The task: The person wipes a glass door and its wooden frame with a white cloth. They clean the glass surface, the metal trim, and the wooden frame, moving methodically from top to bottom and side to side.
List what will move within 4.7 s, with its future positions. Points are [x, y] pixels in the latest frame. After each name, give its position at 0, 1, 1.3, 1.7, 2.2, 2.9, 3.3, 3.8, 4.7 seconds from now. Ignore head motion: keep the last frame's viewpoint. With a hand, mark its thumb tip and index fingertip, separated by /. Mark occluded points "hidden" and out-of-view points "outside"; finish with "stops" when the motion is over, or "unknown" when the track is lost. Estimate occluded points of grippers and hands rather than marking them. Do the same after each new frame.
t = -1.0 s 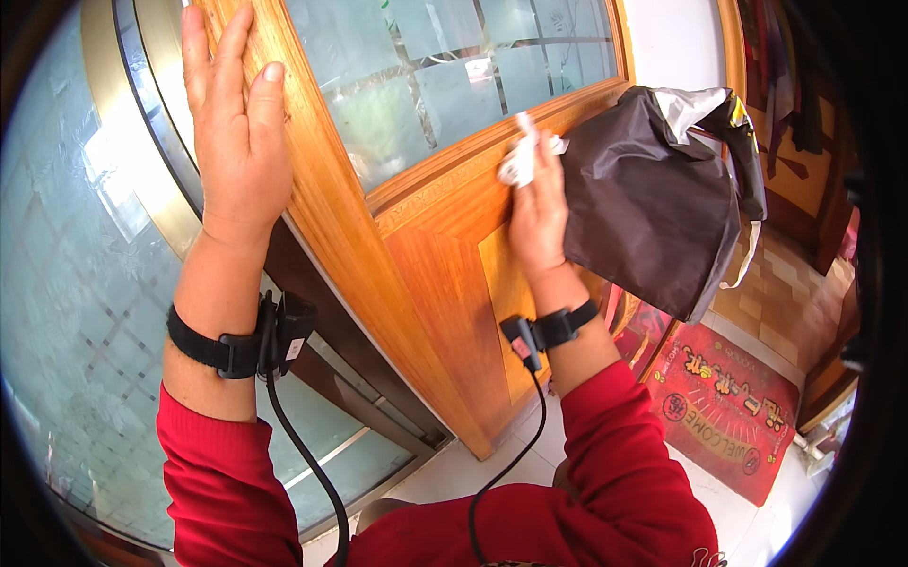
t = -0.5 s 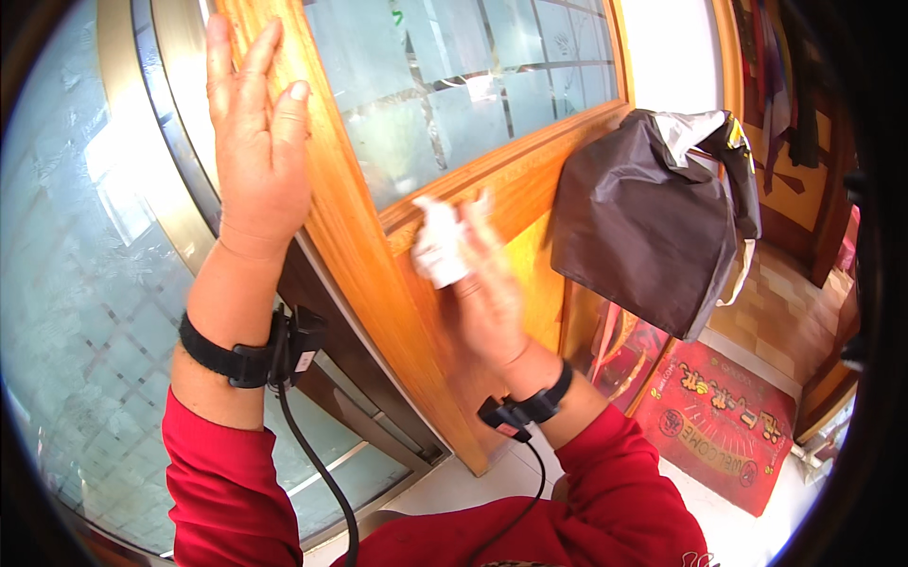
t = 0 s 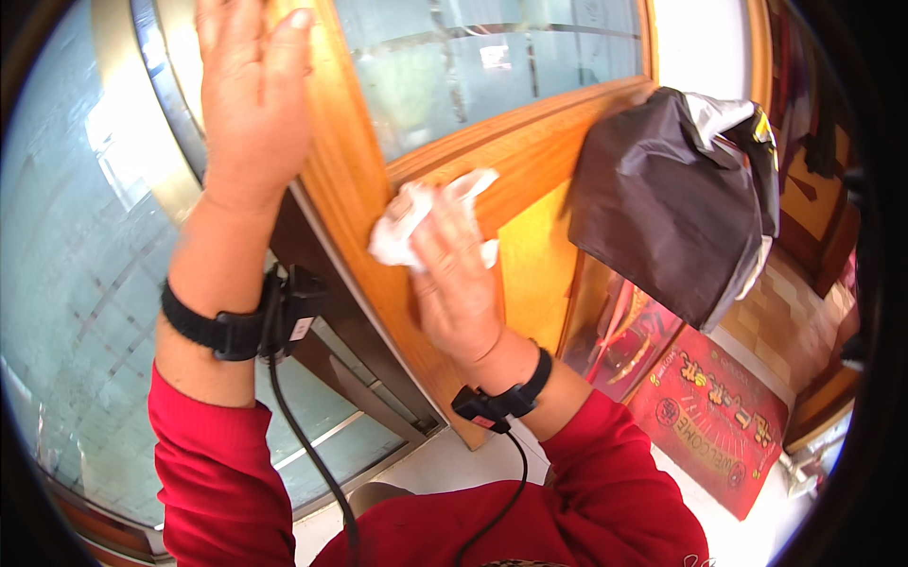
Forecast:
white cloth: [420, 223] [460, 299] [434, 258] [427, 351] [441, 309] [678, 260] [453, 223] [473, 365] [522, 289]
right hand: [422, 262]/[405, 226] [456, 310]/[457, 314] [446, 283]/[437, 282] [425, 375]/[417, 370] [452, 332]/[449, 327] [624, 274]/[614, 279] [469, 235]/[463, 223] [474, 366]/[471, 370] [515, 285]/[516, 273]

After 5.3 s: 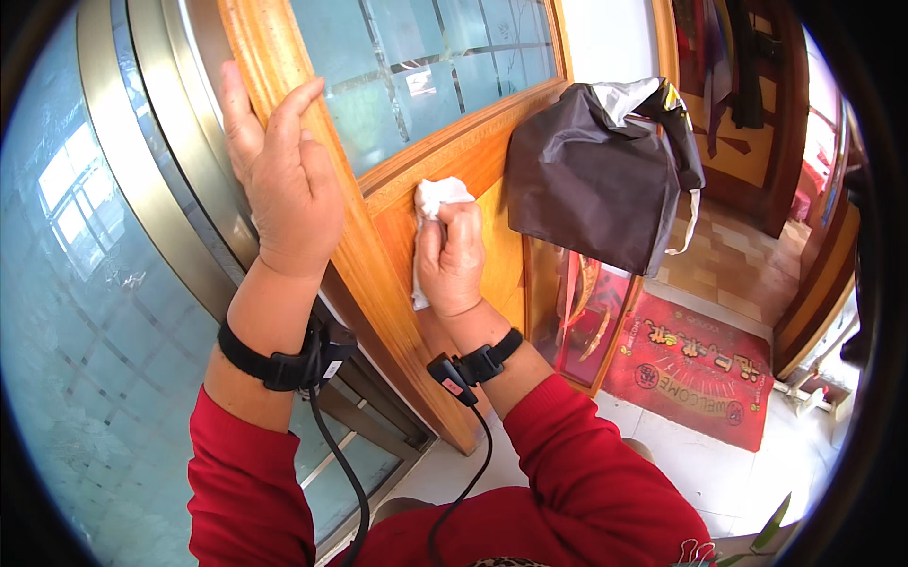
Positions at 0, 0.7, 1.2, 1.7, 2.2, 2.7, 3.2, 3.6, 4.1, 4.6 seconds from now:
white cloth: [438, 207] [468, 163] [505, 204] [511, 243] [515, 219] [511, 204] [531, 271] [551, 234] [532, 229] [522, 321]
left hand: [296, 137]/[323, 84] [278, 140]/[306, 100] [278, 140]/[305, 103] [271, 139]/[297, 105] [270, 133]/[295, 103] [282, 131]/[308, 99] [285, 132]/[315, 101] [266, 121]/[291, 89] [273, 130]/[301, 98] [199, 150]/[192, 139]
right hand: [438, 225]/[438, 215] [473, 183]/[477, 173] [502, 214]/[505, 208] [511, 244]/[517, 238] [508, 231]/[511, 226] [513, 232]/[509, 220] [530, 285]/[522, 274] [552, 266]/[548, 256] [529, 248]/[531, 236] [514, 319]/[518, 316]

